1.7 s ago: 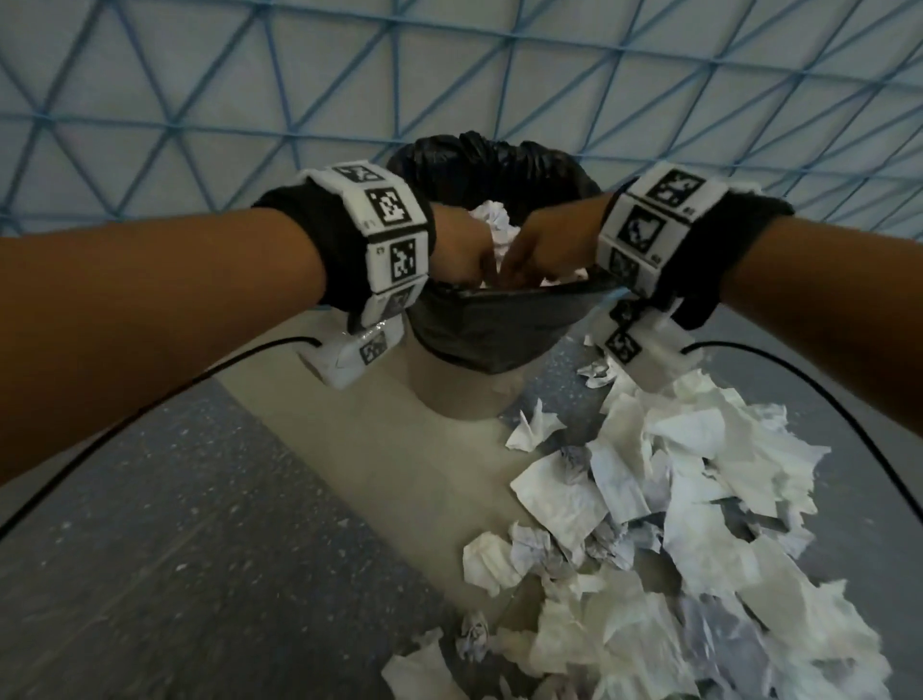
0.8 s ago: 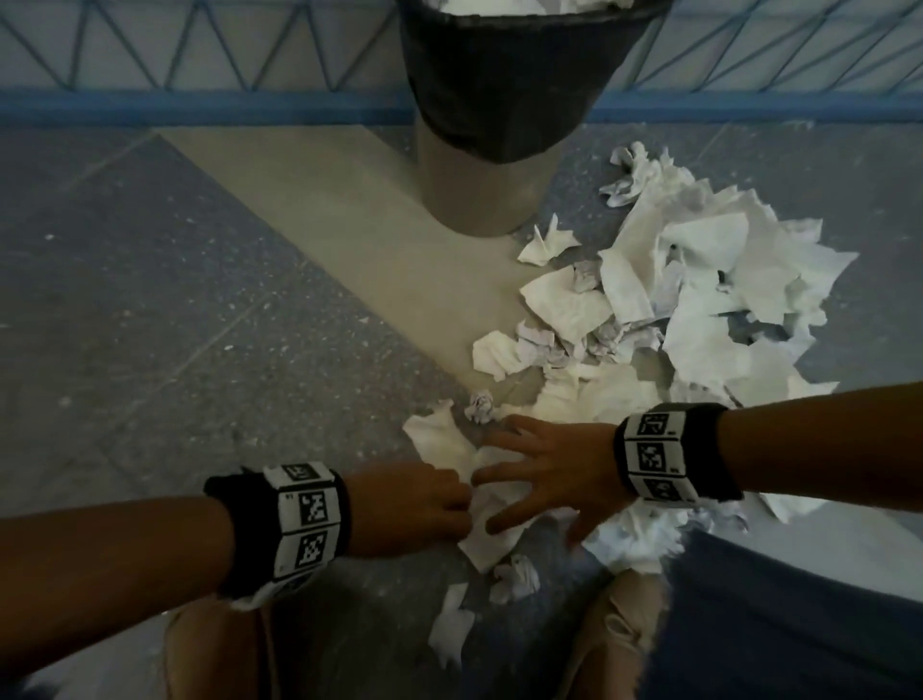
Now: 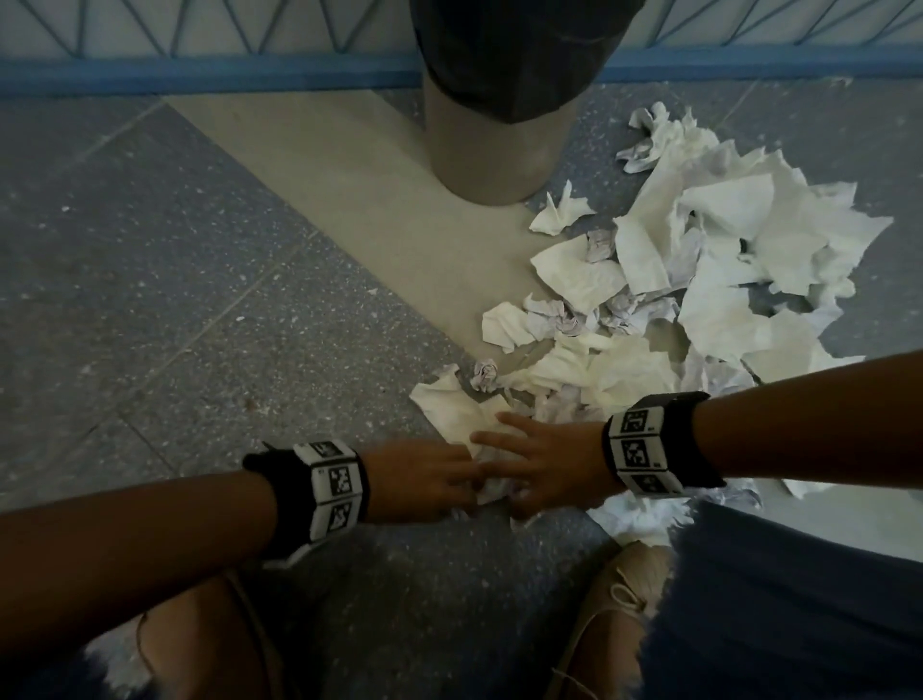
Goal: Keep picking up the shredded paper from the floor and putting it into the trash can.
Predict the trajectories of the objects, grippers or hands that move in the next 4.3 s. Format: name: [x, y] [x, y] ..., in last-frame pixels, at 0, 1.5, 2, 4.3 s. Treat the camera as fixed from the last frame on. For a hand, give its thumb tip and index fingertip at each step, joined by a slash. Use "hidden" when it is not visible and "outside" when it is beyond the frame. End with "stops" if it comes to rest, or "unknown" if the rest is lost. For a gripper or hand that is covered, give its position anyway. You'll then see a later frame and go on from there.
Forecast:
bunch of crumpled white paper: [473, 440] outside outside hidden
bunch of crumpled white paper: [560, 289] [560, 289] [553, 291] outside
left hand: [429, 532]/[456, 519] outside [451, 305]/[495, 290] outside
right hand: [550, 499]/[514, 496] outside [598, 252]/[589, 239] outside

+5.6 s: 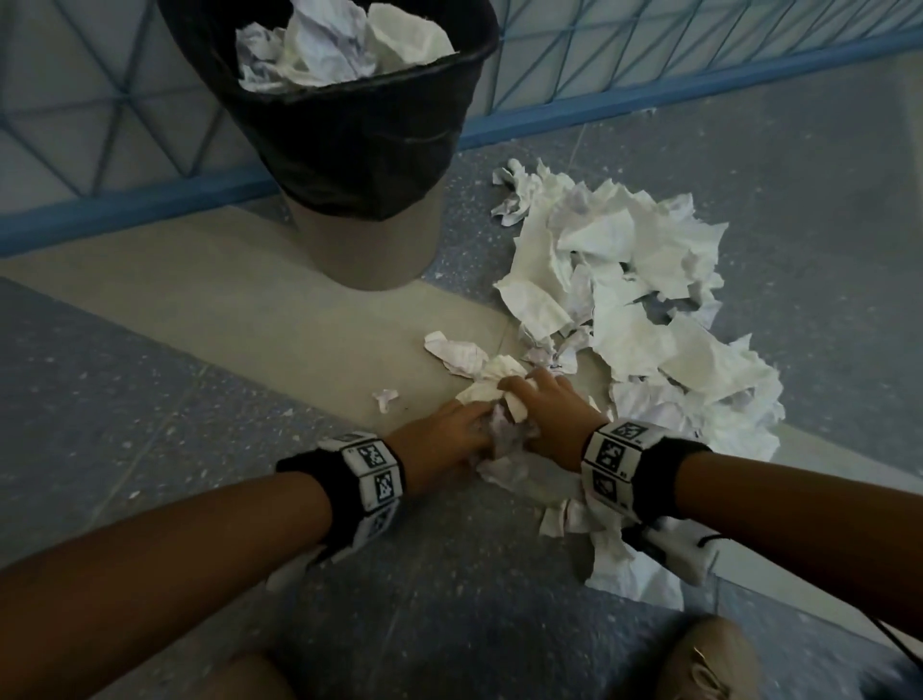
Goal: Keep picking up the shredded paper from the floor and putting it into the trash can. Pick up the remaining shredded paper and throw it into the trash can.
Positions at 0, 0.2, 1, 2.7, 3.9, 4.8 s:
bunch of crumpled white paper: [503, 411] [480, 388] [389, 362] [349, 72] [338, 60] hidden
bunch of crumpled white paper: hidden hidden hidden [475, 365] [465, 360] [467, 58]
left hand: [481, 457]/[496, 443] [452, 432]/[460, 420] [365, 405]/[376, 399] [334, 55]/[337, 11] [434, 401]/[427, 370] [458, 104]/[446, 21]
right hand: [522, 442]/[500, 380] [500, 422]/[501, 343] [416, 353]/[395, 339] [384, 72]/[366, 69] [497, 342]/[466, 318] [487, 72]/[498, 38]

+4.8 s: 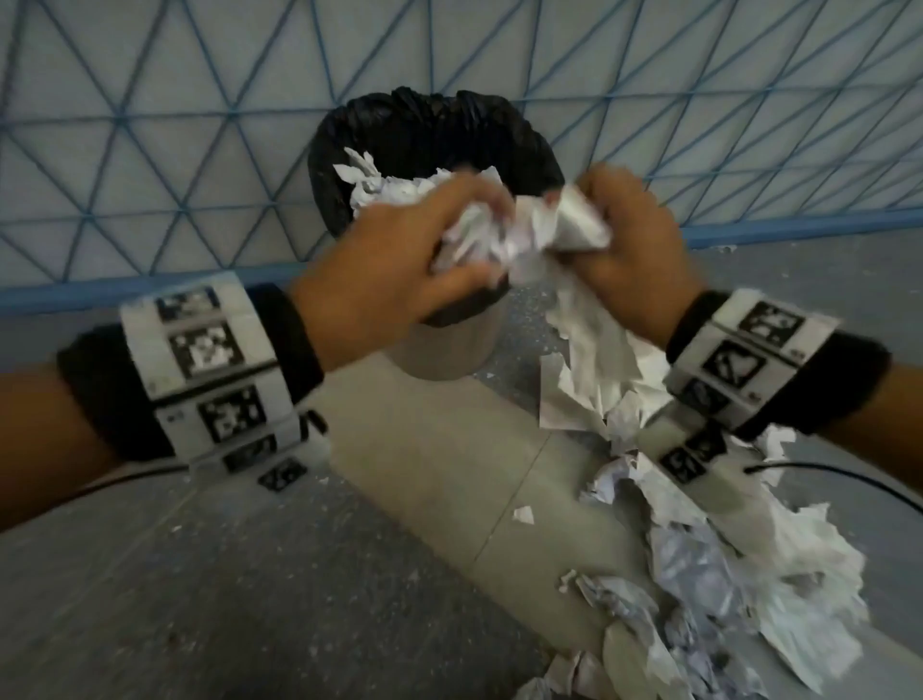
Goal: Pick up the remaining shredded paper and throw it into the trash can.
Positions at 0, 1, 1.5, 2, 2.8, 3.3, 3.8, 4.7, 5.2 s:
bunch of crumpled white paper: [519, 234] [449, 199] [454, 194] [454, 194] [454, 194] [454, 194] hidden hidden hidden
bunch of crumpled white paper: [620, 642] [620, 642] [620, 642] outside [581, 358] [472, 35] [440, 201] [435, 187] [435, 187]
square white paper sheet: hidden hidden hidden hidden hidden hidden [394, 489] [418, 519] [502, 519]
left hand: [505, 269]/[506, 207] [409, 207]/[418, 212] [440, 131]/[468, 119] outside [533, 354]/[539, 332] [441, 78]/[412, 77] [414, 226]/[408, 212] [423, 511]/[457, 479] [499, 515]/[508, 517]
right hand: [543, 236]/[557, 209] [481, 197]/[497, 191] [540, 150]/[545, 158] outside/[614, 589] [638, 321]/[599, 297] [490, 7]/outside [452, 235]/[459, 235] [674, 532]/[677, 508] [717, 648]/[683, 590]

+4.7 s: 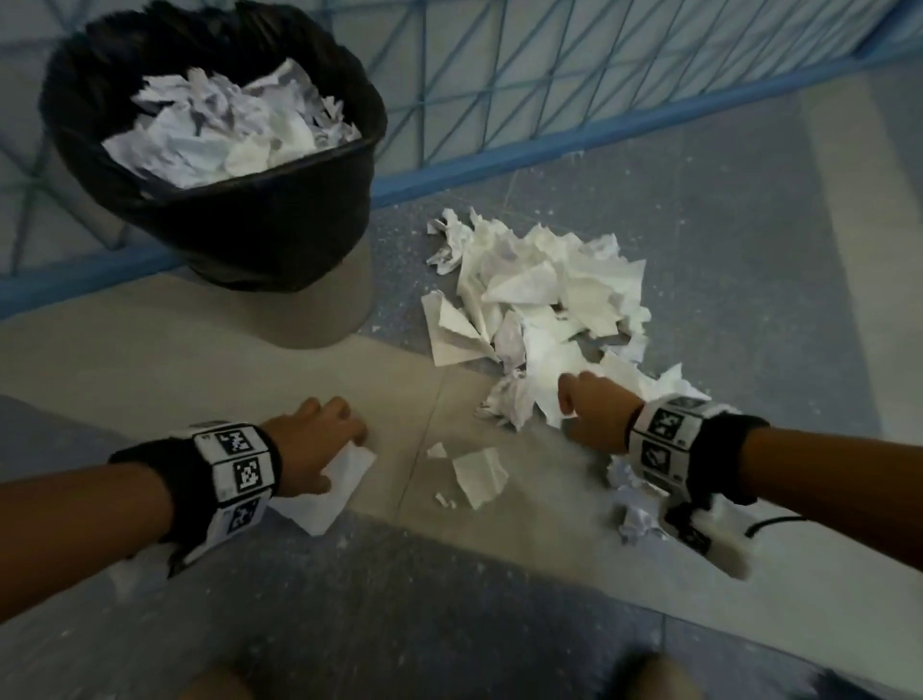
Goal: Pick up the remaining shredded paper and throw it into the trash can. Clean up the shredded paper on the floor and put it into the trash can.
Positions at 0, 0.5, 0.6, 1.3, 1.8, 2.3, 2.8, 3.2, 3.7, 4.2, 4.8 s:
square white paper sheet: [329, 491] [408, 464] [449, 469] hidden hidden hidden hidden hidden hidden hidden hidden
bunch of torn white paper: [555, 375] [555, 375] [555, 375] [542, 398] [499, 401] [483, 262] [230, 74] [288, 174] [199, 105] stops
bunch of crumpled paper scraps: hidden hidden hidden hidden [627, 441] [627, 441] [627, 441] [627, 441] [627, 441] [636, 445] [570, 400]
left hand: [334, 481]/[363, 439] [409, 460]/[417, 460] [448, 455]/[461, 455] [487, 401]/[496, 390] [465, 419]/[479, 388] [418, 268]/[415, 242] [201, 145]/[186, 122] [181, 164]/[207, 139] [337, 86]/[393, 75] [529, 487]/[585, 441] [524, 411]/[537, 404]
right hand: [564, 426]/[564, 405] [613, 507]/[582, 470] [600, 471]/[577, 435] [602, 401]/[589, 393] [514, 429]/[492, 391] [530, 232]/[518, 193] [157, 90]/[166, 26] [267, 190]/[287, 190] [462, 130]/[441, 95] [625, 432]/[652, 361] [574, 383]/[563, 351]

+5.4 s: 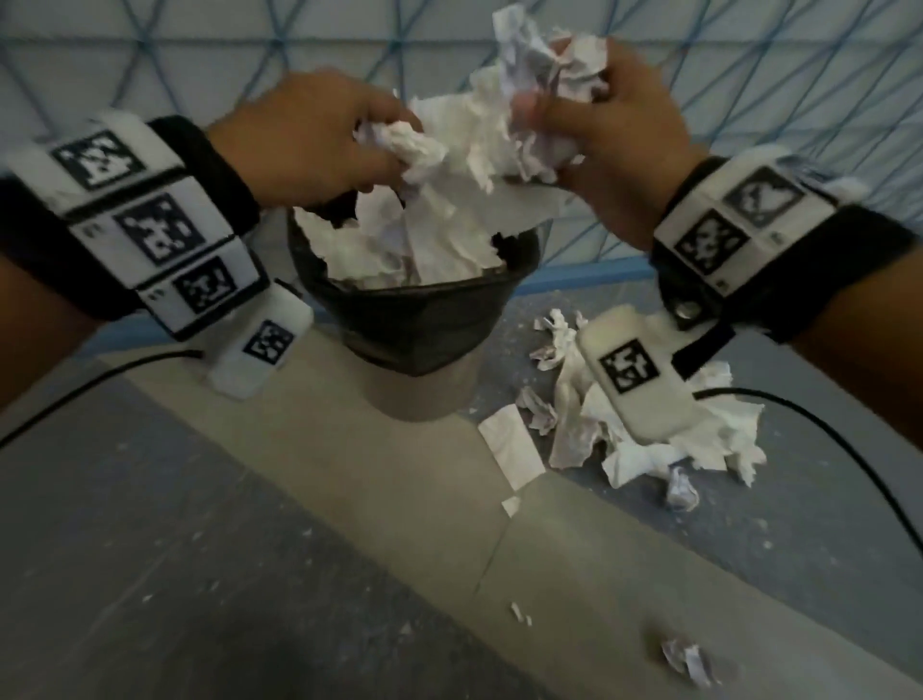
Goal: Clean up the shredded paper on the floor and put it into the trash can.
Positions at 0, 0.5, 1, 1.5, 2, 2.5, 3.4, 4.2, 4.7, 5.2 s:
bunch of crumpled paper scraps: [476, 137] [411, 254] [462, 225] [462, 225] [462, 225] [462, 225] hidden hidden hidden hidden
rectangular white paper piece: [511, 446] [511, 446] [511, 446] [518, 450] [561, 401] [534, 383] hidden hidden hidden hidden
small crumpled paper wad: [689, 661] [689, 661] [689, 661] [671, 656] hidden hidden hidden hidden hidden hidden
bunch of torn white paper: [613, 433] [613, 433] [613, 433] [613, 433] [613, 433] [602, 396] [648, 150] [425, 245] [386, 263] [386, 263]
left hand: [417, 163]/[421, 132] [395, 268]/[391, 262] [510, 231]/[520, 220] [512, 493]/[544, 445] [545, 419]/[562, 409] [574, 466]/[590, 402] [597, 165]/[588, 149] [399, 286]/[391, 283] [497, 142]/[536, 98] [574, 420]/[588, 371]
right hand: [508, 112]/[525, 76] [436, 275]/[435, 269] [554, 262]/[557, 224] [653, 663]/[645, 581] [651, 409]/[641, 406] [625, 441]/[617, 436] [660, 130]/[707, 69] [432, 279]/[445, 283] [560, 185]/[532, 203] [577, 355]/[567, 310]

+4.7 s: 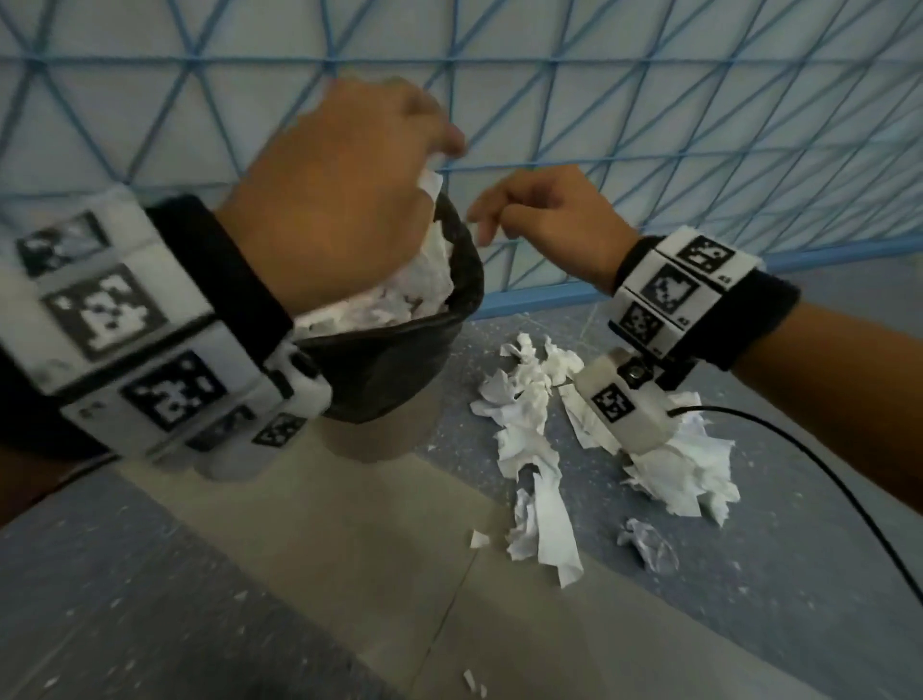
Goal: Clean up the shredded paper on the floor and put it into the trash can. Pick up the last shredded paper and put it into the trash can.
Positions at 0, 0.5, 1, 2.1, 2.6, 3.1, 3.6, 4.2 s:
bunch of small paper scraps: [522, 404] [525, 376] [524, 424] [362, 311] [385, 271] stops
white paper strips: [548, 527] [548, 527] [548, 527] [548, 527] [548, 527] [537, 548] [571, 435] [529, 458]
small crumpled paper wad: [649, 546] [649, 546] [649, 546] [649, 546] [649, 546] [643, 543] [657, 405] [637, 424]
bunch of torn white sheets: [678, 462] [678, 462] [678, 462] [678, 462] [678, 462] [678, 462] [638, 432] [597, 417]
left hand: [410, 180]/[458, 129] [536, 460]/[552, 405] [507, 450]/[512, 435] [337, 352]/[327, 349] [337, 232]/[357, 226] [509, 575]/[551, 556] [571, 444]/[578, 436] [537, 464]/[522, 459]
right hand: [496, 222]/[468, 239] [542, 386]/[532, 337] [539, 406]/[529, 393] [414, 310]/[395, 328] [501, 243]/[462, 224] [646, 577]/[621, 514] [643, 421]/[637, 397] [620, 448]/[611, 417]

